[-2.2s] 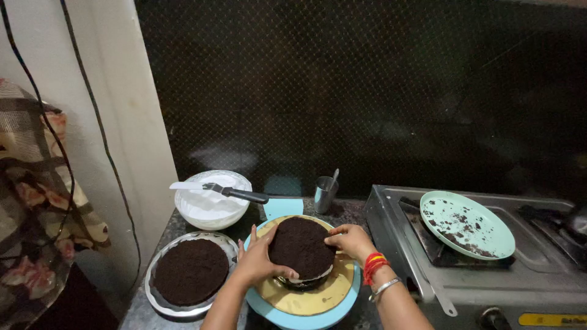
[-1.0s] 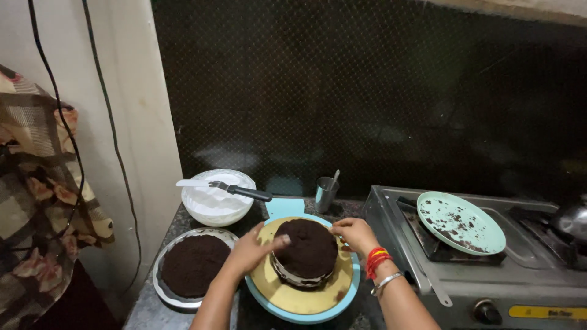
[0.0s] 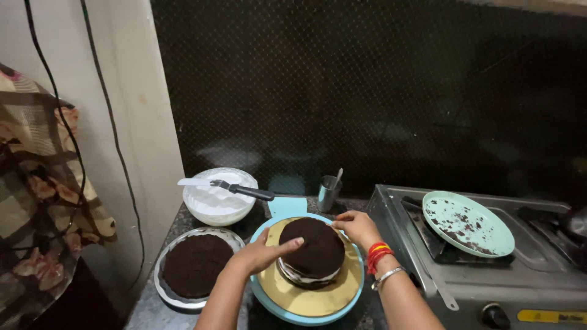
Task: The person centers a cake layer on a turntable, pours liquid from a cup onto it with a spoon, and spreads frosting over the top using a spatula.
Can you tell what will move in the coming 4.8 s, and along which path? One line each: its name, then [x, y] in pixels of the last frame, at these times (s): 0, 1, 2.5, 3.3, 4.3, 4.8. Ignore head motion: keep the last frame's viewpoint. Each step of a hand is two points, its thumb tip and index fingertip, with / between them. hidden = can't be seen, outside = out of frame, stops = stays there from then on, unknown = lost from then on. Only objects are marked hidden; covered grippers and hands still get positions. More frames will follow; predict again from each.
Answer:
left hand: [299, 243]/[265, 230] [294, 240]/[268, 218] [270, 214]/[271, 219] [268, 212]/[274, 218] [269, 209]/[273, 218] [263, 202]/[287, 205]
right hand: [334, 223]/[338, 218] [333, 227]/[332, 229] [352, 222]/[336, 225] [350, 222]/[335, 228] [354, 223]/[336, 228] [336, 224]/[335, 218]

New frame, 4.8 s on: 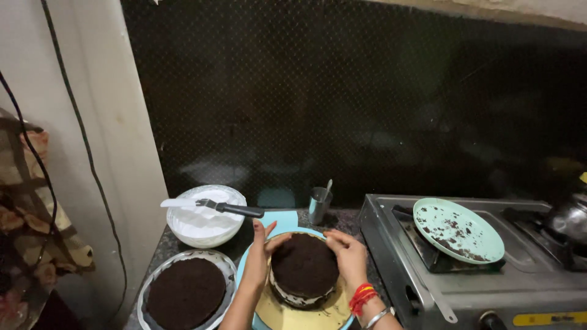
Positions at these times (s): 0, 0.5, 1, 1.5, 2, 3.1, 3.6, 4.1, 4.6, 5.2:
steel cup: [318, 205] [318, 205] [318, 205] [319, 199] [320, 193] [274, 232] [277, 239] [284, 244] [272, 238] [266, 243]
metal spoon: [327, 189] [327, 189] [327, 189] [327, 189] [332, 177] [298, 218] [293, 223] [299, 232] [289, 235] [290, 235]
left hand: [253, 222]/[277, 221] [297, 226]/[292, 214] [305, 175]/[298, 156] [313, 181]/[307, 164] [297, 191]/[290, 179] [285, 258]/[270, 214] [291, 267]/[275, 222] [298, 272]/[279, 226] [276, 265]/[260, 219] [266, 270]/[253, 226]
right hand: [329, 239]/[328, 232] [313, 225]/[314, 221] [323, 179]/[326, 164] [321, 204]/[328, 193] [324, 195]/[327, 195] [301, 219]/[307, 210] [285, 227]/[284, 222] [297, 236]/[294, 232] [290, 228]/[288, 227] [300, 222]/[296, 225]

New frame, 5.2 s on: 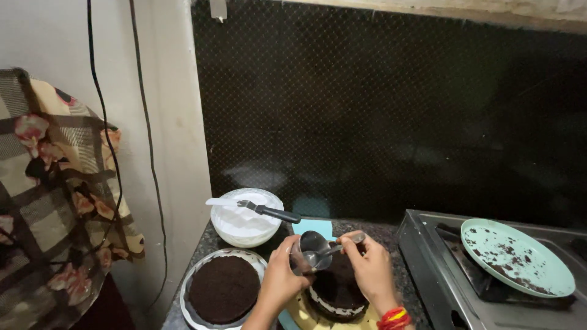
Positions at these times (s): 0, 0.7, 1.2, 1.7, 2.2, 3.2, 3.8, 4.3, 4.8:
steel cup: [310, 254] [281, 259] [280, 260] [284, 258] [284, 254] [304, 239] [298, 247] [281, 250] [274, 251]
metal spoon: [334, 248] [357, 254] [357, 252] [350, 248] [347, 247] [328, 233] [340, 235] [358, 249] [358, 250]
left hand: [309, 281]/[298, 236] [294, 283]/[273, 248] [293, 284]/[274, 252] [297, 283]/[278, 254] [297, 278]/[280, 247] [307, 265]/[298, 225] [304, 273]/[290, 236] [294, 274]/[276, 242] [289, 274]/[275, 249]
right hand: [345, 237]/[341, 239] [379, 245]/[372, 246] [377, 242]/[371, 245] [369, 239]/[363, 242] [365, 237]/[360, 239] [335, 223]/[332, 225] [360, 219]/[353, 224] [380, 237]/[373, 240] [377, 238]/[371, 242]

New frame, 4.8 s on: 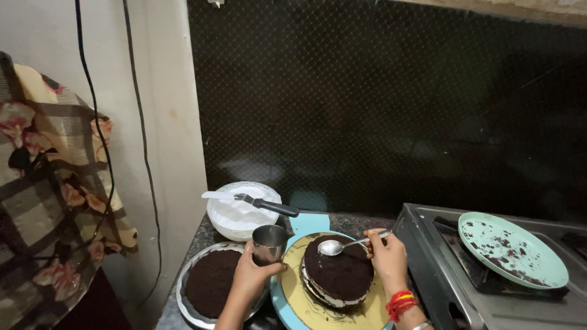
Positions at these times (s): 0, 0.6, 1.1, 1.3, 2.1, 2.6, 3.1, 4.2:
steel cup: [269, 245] [273, 245] [276, 245] [276, 246] [292, 238] [273, 237] [273, 237] [278, 239]
metal spoon: [352, 243] [340, 246] [343, 240] [348, 231] [340, 224] [356, 244] [345, 241] [351, 214]
left hand: [283, 268]/[269, 243] [288, 268]/[270, 241] [290, 269]/[275, 243] [288, 269]/[275, 244] [299, 263]/[284, 227] [288, 257]/[267, 235] [289, 258]/[270, 235] [289, 262]/[272, 234]
right hand: [371, 231]/[366, 234] [357, 234]/[352, 236] [359, 229]/[355, 230] [366, 224]/[363, 224] [365, 213]/[357, 215] [377, 232]/[370, 235] [364, 228]/[359, 232] [374, 204]/[366, 206]

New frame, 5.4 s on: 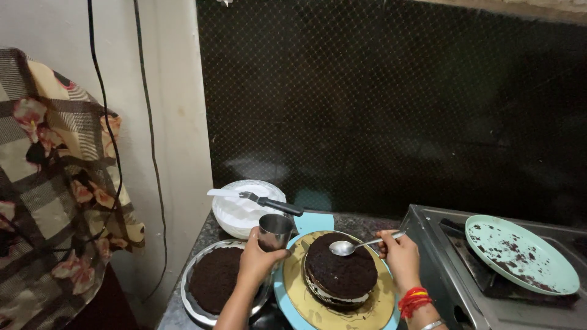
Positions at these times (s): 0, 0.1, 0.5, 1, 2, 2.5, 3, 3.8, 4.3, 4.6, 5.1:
steel cup: [273, 233] [276, 234] [278, 235] [279, 235] [303, 226] [279, 236] [280, 235] [280, 238] [292, 230] [312, 225] [277, 236]
metal spoon: [364, 243] [363, 243] [353, 239] [339, 238] [334, 219] [356, 241] [352, 241] [335, 237] [348, 207] [333, 222] [352, 230]
left hand: [286, 253]/[265, 228] [290, 255]/[269, 232] [293, 256]/[273, 232] [293, 258]/[276, 233] [307, 252]/[292, 214] [290, 259]/[269, 230] [295, 258]/[266, 227] [294, 260]/[271, 232] [299, 257]/[283, 223] [310, 253]/[301, 211] [284, 259]/[266, 230]
right hand: [385, 232]/[378, 235] [383, 231]/[377, 235] [372, 227]/[367, 231] [357, 224]/[352, 228] [351, 205]/[344, 210] [377, 228]/[370, 231] [370, 229]/[364, 233] [352, 225]/[348, 228] [373, 197]/[364, 199] [338, 209]/[332, 214] [374, 219]/[367, 223]

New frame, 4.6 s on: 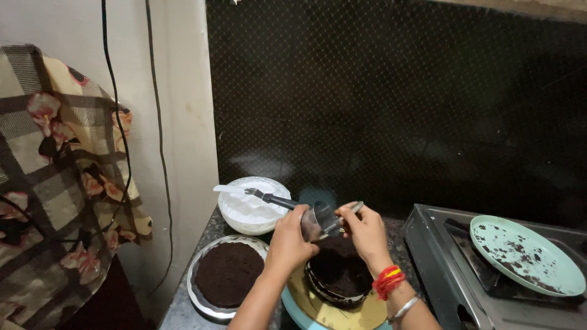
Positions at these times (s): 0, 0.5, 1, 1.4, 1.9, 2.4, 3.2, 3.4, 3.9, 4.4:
steel cup: [317, 222] [282, 233] [280, 234] [282, 235] [284, 237] [286, 238] [285, 232] [274, 234] [278, 231] [281, 233]
metal spoon: [338, 220] [357, 229] [358, 239] [352, 235] [341, 235] [359, 213] [349, 218] [349, 239] [348, 246] [350, 252]
left hand: [315, 250]/[306, 208] [289, 256]/[271, 227] [293, 255]/[273, 228] [295, 258]/[275, 229] [297, 259]/[278, 233] [298, 261]/[281, 233] [295, 257]/[272, 223] [285, 258]/[264, 227] [291, 254]/[269, 226] [293, 259]/[273, 231]
right hand: [343, 207]/[337, 212] [379, 218]/[372, 222] [378, 227]/[372, 231] [370, 223]/[365, 228] [358, 221]/[353, 225] [381, 200]/[373, 203] [374, 207]/[365, 209] [371, 224]/[364, 228] [367, 230]/[361, 235] [368, 233]/[363, 239]

